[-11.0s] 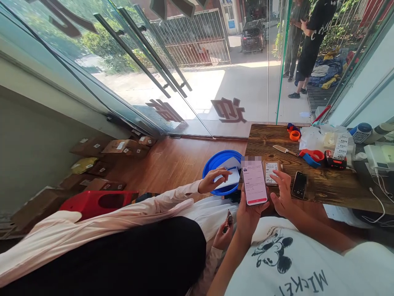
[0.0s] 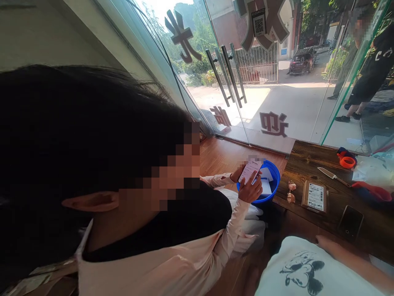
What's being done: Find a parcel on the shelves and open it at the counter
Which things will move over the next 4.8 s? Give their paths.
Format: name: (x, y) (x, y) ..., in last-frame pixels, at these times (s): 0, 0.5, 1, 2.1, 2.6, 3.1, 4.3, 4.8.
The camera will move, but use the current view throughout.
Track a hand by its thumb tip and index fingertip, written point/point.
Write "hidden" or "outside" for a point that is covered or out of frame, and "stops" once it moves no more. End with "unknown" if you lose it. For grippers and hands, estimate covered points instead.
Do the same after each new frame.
smartphone with pink screen: (251, 171) (251, 171) (257, 173) (294, 178) (313, 193) (316, 183) hidden hidden
black smartphone in a brown case: (351, 222) (351, 220) (351, 219) (356, 206) (347, 204) (320, 205) (314, 201) (314, 199)

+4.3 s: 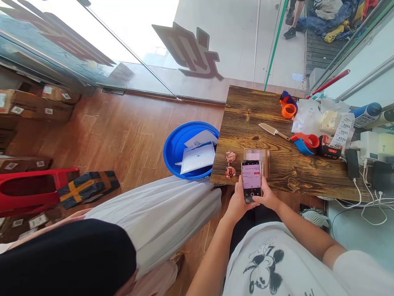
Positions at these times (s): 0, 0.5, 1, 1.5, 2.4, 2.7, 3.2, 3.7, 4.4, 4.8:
black smartphone in a brown case: (252, 182) (252, 180) (252, 179) (252, 178) (250, 182) (252, 197) (257, 219) (253, 228) (247, 235) (246, 233)
left hand: (258, 202)/(240, 174) (258, 200)/(240, 173) (258, 200)/(240, 172) (258, 199)/(240, 171) (257, 207)/(233, 174) (261, 223)/(228, 185) (251, 263)/(238, 196) (234, 268)/(237, 201) (221, 279)/(239, 207) (220, 267)/(232, 205)
right hand: (250, 197)/(253, 171) (249, 193)/(253, 170) (250, 193)/(253, 169) (249, 192)/(252, 169) (258, 204)/(251, 170) (267, 231)/(251, 177) (287, 248)/(256, 188) (273, 236)/(248, 205) (258, 264)/(247, 232) (253, 286)/(246, 233)

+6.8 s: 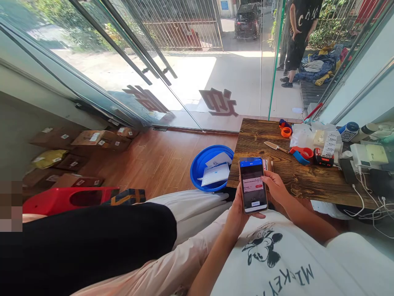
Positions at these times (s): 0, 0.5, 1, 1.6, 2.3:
right hand: (259, 177)/(253, 180) (258, 188)/(252, 186) (258, 185)/(250, 186) (258, 185)/(250, 185) (262, 163)/(254, 174)

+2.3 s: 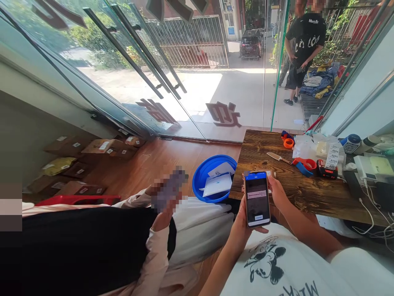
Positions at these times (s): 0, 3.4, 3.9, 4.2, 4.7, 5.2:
black smartphone in a brown case: (257, 199) (239, 206) (238, 210) (236, 208) (237, 204) (238, 203)
left hand: (245, 203)/(250, 189) (221, 214)/(234, 193) (220, 216)/(232, 195) (216, 216)/(229, 195) (221, 211)/(233, 193) (223, 211)/(233, 194)
right hand: (267, 174)/(259, 186) (249, 189)/(245, 183) (251, 186)/(244, 187) (264, 179)/(254, 180) (238, 194)/(235, 189) (239, 194)/(235, 190)

